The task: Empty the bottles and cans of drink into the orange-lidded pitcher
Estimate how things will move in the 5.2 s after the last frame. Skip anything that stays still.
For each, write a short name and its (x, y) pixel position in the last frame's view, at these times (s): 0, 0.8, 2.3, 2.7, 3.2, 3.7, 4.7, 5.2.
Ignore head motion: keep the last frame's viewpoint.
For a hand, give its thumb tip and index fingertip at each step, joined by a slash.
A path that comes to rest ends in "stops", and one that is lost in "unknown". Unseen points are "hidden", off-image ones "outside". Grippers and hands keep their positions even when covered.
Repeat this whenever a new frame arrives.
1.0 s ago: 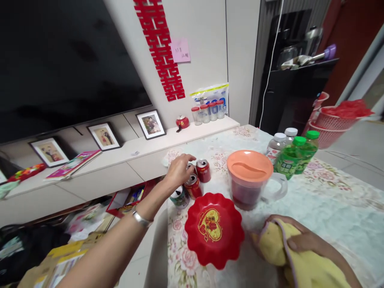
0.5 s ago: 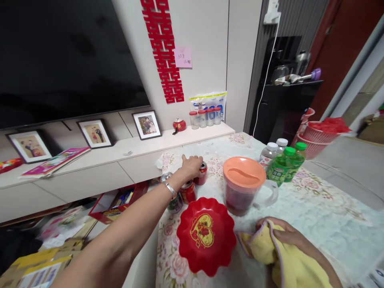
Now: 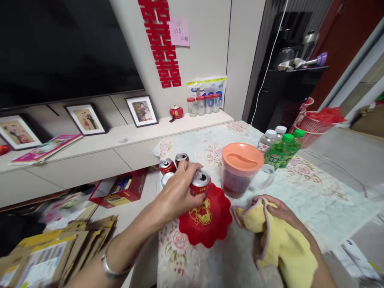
red drink can: (200, 183) (201, 202) (205, 202) stops
orange-lidded pitcher: (239, 170) (239, 170) (253, 170) (231, 183) (222, 191) (212, 192) (203, 193) (204, 193)
yellow cloth: (277, 240) (268, 248) stops
left hand: (201, 193)/(203, 171) (205, 210)/(199, 188) stops
right hand: (262, 204)/(253, 202) (275, 176)/(271, 175) (290, 174)/(317, 181) (265, 175)/(287, 184) (250, 179)/(269, 183) (239, 178)/(262, 185) (227, 179)/(250, 186) (226, 180)/(247, 184)

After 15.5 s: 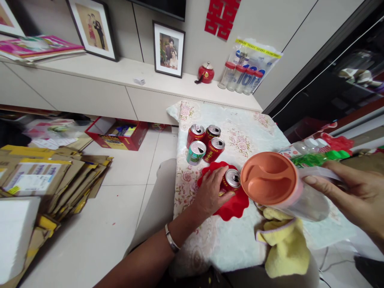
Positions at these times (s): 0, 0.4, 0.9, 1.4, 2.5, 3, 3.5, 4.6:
orange-lidded pitcher: (282, 186) (280, 185) (277, 182) (320, 169) (305, 181) (282, 187) (279, 185) (276, 184)
right hand: (305, 180)/(317, 189) (306, 181)/(319, 192) (305, 175)/(314, 179) (376, 173)/(355, 167) (344, 182)/(348, 186) (317, 186)/(328, 195) (308, 185)/(321, 191) (304, 182)/(314, 189)

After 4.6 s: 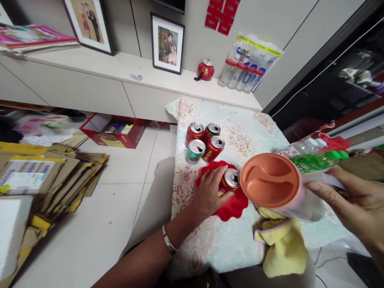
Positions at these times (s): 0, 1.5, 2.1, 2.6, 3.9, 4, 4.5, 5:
red drink can: (230, 182) (230, 182) (229, 183) (228, 186) (231, 190) stops
orange-lidded pitcher: (278, 186) (294, 177) (312, 154) (275, 150) (269, 153) stops
yellow cloth: (281, 241) (281, 241) (281, 241) (281, 241) (280, 231) (286, 231) (273, 241) (265, 249)
left hand: (231, 191)/(229, 167) (229, 192)/(229, 168) (232, 193)/(229, 165) (229, 197)/(230, 172) (237, 200)/(232, 174) (236, 199)/(231, 174) (231, 197)/(230, 174) (234, 197)/(231, 176)
right hand: (307, 183)/(316, 190) (329, 175)/(342, 175) (356, 153)/(350, 178) (309, 153)/(298, 159) (274, 212)/(268, 210) (277, 211)/(274, 210) (247, 181)/(242, 184) (247, 196)/(241, 200)

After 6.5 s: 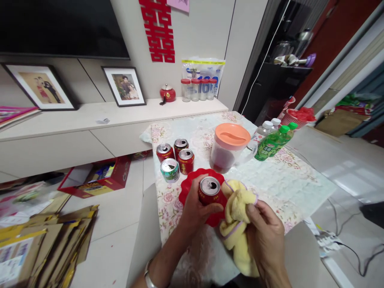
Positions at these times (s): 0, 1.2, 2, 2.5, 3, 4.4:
red drink can: (209, 191) (204, 202) (225, 223) (223, 216) (210, 208) (220, 228)
yellow cloth: (239, 224) (227, 223) (215, 274) (222, 276) (222, 266) (225, 284)
left hand: (226, 205)/(209, 177) (217, 204)/(199, 185) (254, 256)/(229, 197) (234, 229)/(220, 189) (224, 213)/(204, 186) (245, 260)/(219, 199)
right hand: (246, 204)/(243, 201) (216, 235)/(226, 211) (238, 206)/(211, 206) (231, 199)/(216, 203) (227, 209)/(218, 209) (228, 205)/(209, 203)

